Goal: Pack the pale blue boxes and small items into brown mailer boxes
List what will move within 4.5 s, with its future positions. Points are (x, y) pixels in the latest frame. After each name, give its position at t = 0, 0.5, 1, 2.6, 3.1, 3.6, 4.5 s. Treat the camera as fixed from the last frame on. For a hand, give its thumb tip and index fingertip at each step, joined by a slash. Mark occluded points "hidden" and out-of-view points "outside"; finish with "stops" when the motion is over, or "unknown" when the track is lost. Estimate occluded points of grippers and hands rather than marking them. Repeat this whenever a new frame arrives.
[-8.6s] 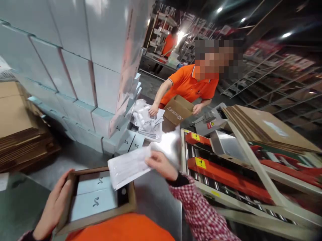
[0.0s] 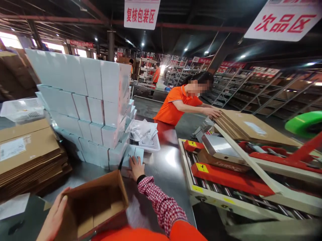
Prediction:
brown mailer box: (93, 206) (100, 206) (92, 237) hidden hidden (106, 202) (108, 202)
pair of pale blue boxes: (133, 159) (140, 162) (95, 220) hidden hidden (109, 198) hidden
white flat packet: hidden hidden hidden (145, 138) (148, 143) (140, 147) (108, 198)
small bottle: (143, 171) (143, 171) (143, 171) hidden hidden (133, 177) hidden
left hand: (66, 193)/(70, 189) (79, 184)/(83, 180) (87, 187)/(91, 181) unknown
right hand: (128, 172)/(130, 159) (150, 182)/(149, 171) (122, 225)/(110, 227) (145, 141)/(145, 142) (149, 143)/(152, 144) (143, 145)/(140, 145) (119, 196)/(122, 179)

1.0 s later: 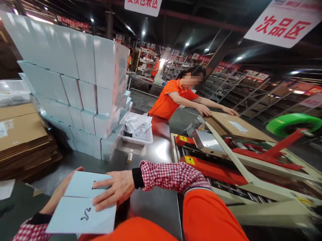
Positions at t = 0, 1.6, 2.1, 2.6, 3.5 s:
brown mailer box: (83, 218) hidden hidden (97, 187) (100, 187)
pair of pale blue boxes: (86, 203) hidden hidden (100, 184) hidden
white flat packet: hidden (140, 129) (142, 134) (134, 137) (100, 184)
small bottle: (130, 157) hidden hidden (125, 164) hidden
right hand: (112, 207)/(100, 209) (140, 132)/(139, 133) (144, 134)/(146, 136) (137, 135)/(134, 136) (110, 182)/(115, 167)

